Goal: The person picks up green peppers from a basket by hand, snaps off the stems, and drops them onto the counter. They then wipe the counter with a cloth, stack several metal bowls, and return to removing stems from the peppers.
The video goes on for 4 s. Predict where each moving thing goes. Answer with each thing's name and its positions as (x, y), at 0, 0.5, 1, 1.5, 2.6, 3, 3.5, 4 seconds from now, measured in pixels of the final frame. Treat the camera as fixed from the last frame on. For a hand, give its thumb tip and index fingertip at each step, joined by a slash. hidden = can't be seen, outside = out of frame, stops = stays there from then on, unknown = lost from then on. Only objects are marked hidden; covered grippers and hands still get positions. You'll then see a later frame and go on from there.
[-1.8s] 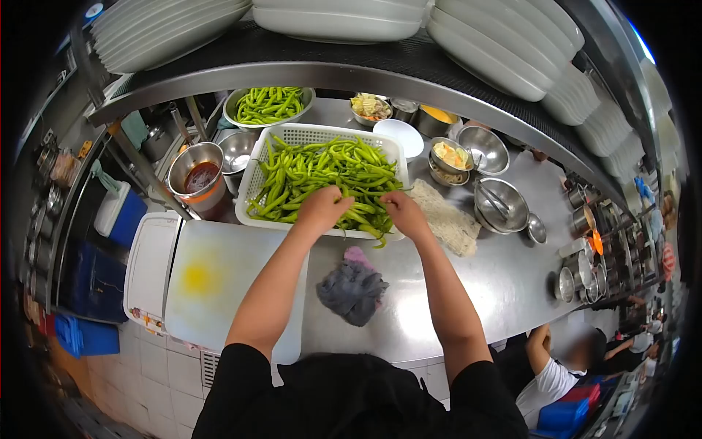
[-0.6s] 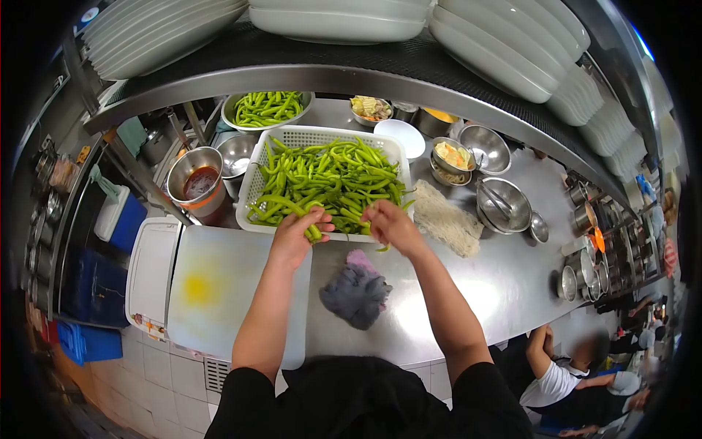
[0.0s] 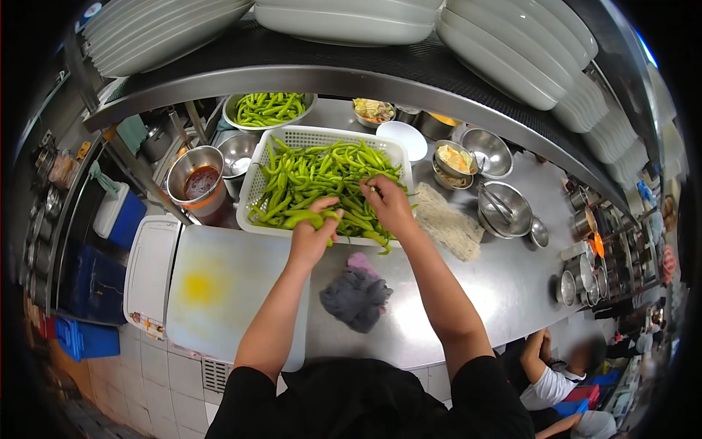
bunch of green peppers: (310, 218) (356, 220) (276, 213) (314, 206) hidden hidden hidden hidden
left hand: (341, 211)/(336, 202) (362, 218)/(367, 197) (294, 200)/(296, 195) (331, 202)/(326, 191) (254, 93)/(248, 97) (383, 209)/(380, 201) (378, 199)/(372, 193) (359, 192)/(358, 191)
right hand: (364, 187)/(365, 184) (384, 190)/(382, 197) (351, 192)/(348, 189) (358, 172)/(360, 170) (417, 311)/(414, 304) (416, 262)/(406, 277) (423, 258)/(409, 256) (390, 212)/(389, 199)

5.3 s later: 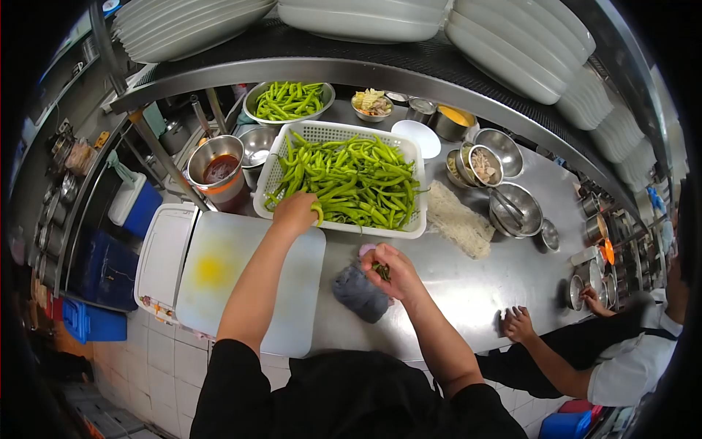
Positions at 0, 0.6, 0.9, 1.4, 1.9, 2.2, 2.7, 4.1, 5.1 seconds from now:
bunch of green peppers: (317, 212) (340, 253) (345, 283) (356, 286) (349, 224) (349, 219) (348, 208) (278, 171) hidden
handful of pepper stems: (381, 270) hidden hidden hidden (411, 278) (414, 281) hidden (357, 276) (383, 300)
left hand: (318, 209)/(312, 200) (351, 241)/(347, 235) (358, 274)/(348, 259) (369, 282)/(360, 275) (359, 221)/(354, 211) (355, 198)/(357, 189) (345, 205)/(347, 191) (281, 163)/(282, 163) (301, 175)/(292, 175)
right hand: (379, 247)/(374, 254) (355, 231)/(357, 231) (358, 266)/(362, 262) (376, 270)/(379, 267) (411, 258)/(406, 263) (409, 256)/(408, 266) (366, 228)/(369, 221) (357, 259)/(353, 266) (383, 279)/(383, 294)

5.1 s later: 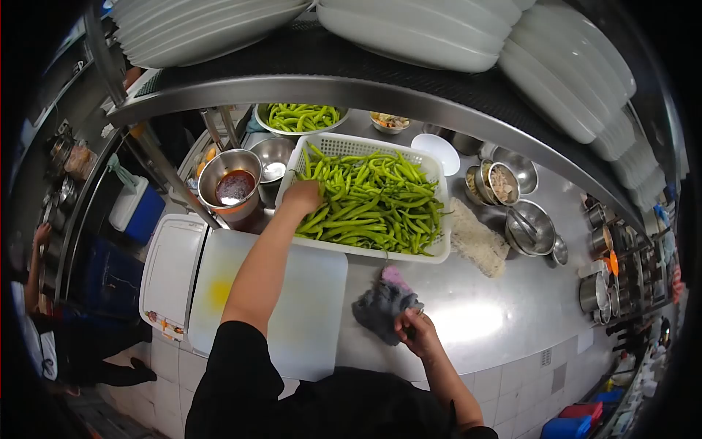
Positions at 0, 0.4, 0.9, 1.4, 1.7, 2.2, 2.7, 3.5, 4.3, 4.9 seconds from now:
bunch of green peppers: hidden (364, 225) (359, 316) (328, 255) (332, 246) (340, 229) (362, 315) (327, 281) (357, 326) hidden
single green pepper: hidden hidden hidden hidden hidden hidden (323, 273) (286, 273) hidden hidden
handful of pepper stems: (410, 327) (402, 321) (391, 312) (407, 322) (407, 329) (416, 302) (390, 314) (396, 337) (399, 314) (404, 336)
left hand: (322, 194)/(312, 193) (358, 243)/(354, 223) (369, 320)/(366, 305) (335, 258)/(332, 245) (319, 229)/(319, 214) (354, 236)/(344, 220) (375, 321)/(366, 308) (321, 282)/(326, 272) (359, 330)/(362, 315) (316, 211)/(308, 194)
right hand: (410, 307)/(410, 321) (408, 286)/(401, 290) (371, 305)/(378, 305) (408, 300)/(403, 305) (403, 312)/(401, 313) (398, 294)/(396, 293) (373, 311)/(384, 309) (390, 318)/(392, 325) (381, 308)/(386, 313) (396, 318)/(397, 321)

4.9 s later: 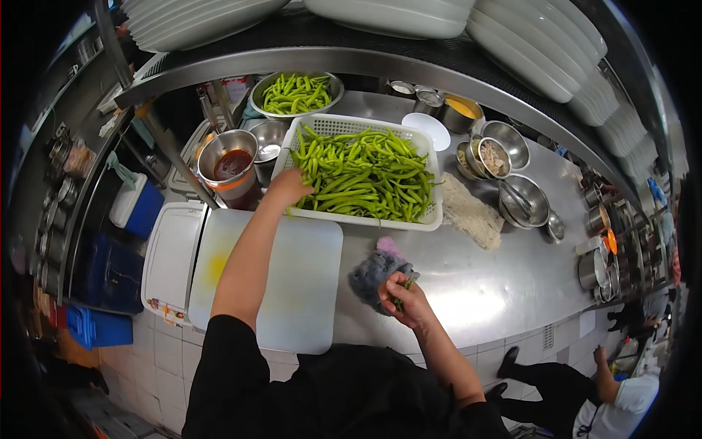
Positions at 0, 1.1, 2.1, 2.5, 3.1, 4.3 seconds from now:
handful of pepper stems: (399, 299) hidden hidden hidden (249, 306) hidden
left hand: (310, 183)/(302, 168) (333, 238)/(336, 241) (280, 65)/(290, 65) (288, 134)/(300, 137) (238, 292)/(244, 291) (270, 278)/(263, 268)
right hand: (390, 280)/(391, 283) (342, 282)/(338, 273) (409, 307)/(407, 309) (426, 299)/(413, 303) (265, 326)/(249, 307) (411, 348)/(408, 342)

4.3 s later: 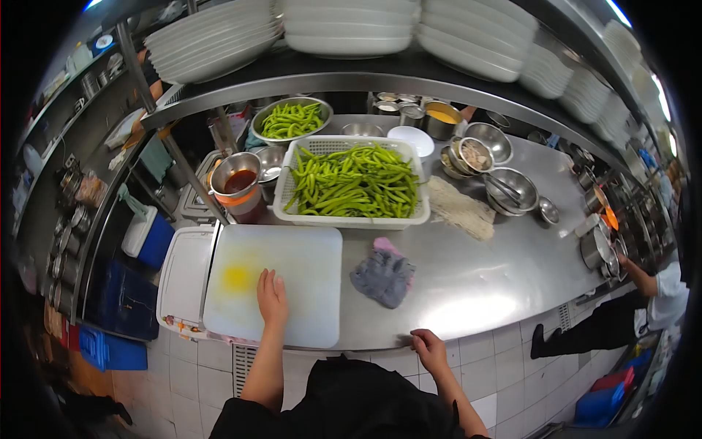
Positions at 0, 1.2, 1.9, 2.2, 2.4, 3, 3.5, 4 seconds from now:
left hand: (277, 277)/(271, 270) (302, 287)/(287, 280) stops
right hand: (415, 335)/(412, 332) (439, 402)/(436, 402) (442, 412)/(440, 410) stops

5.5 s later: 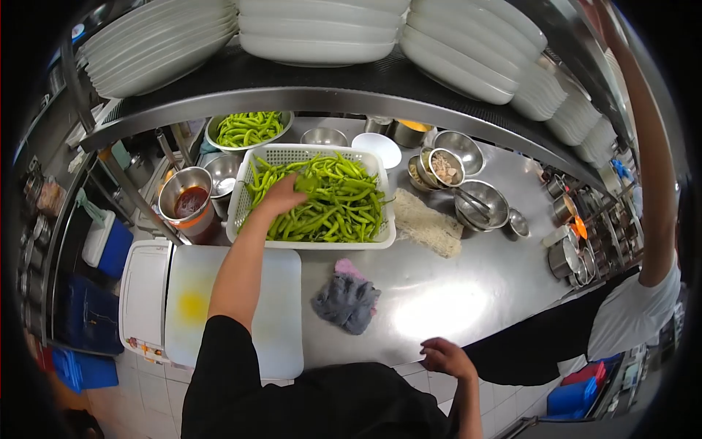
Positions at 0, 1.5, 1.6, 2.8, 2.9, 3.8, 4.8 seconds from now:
bunch of green peppers: (304, 184) (344, 260) (342, 261) (357, 297) (359, 299) (334, 269) (341, 273)
handful of pepper stems: hidden (379, 256) (379, 261) (384, 268) (384, 270) (382, 280) hidden
left hand: (306, 198)/(300, 181) (352, 270)/(346, 248) (350, 269)/(343, 248) (357, 308)/(366, 273) (360, 311)/(371, 280) (346, 267)/(346, 249) (344, 258)/(352, 262)
right hand: (428, 348)/(423, 345) (377, 248)/(373, 251) (382, 244)/(376, 246) (381, 269)/(378, 269) (368, 278)/(369, 276) (381, 260)/(377, 264) (348, 302)/(354, 298)

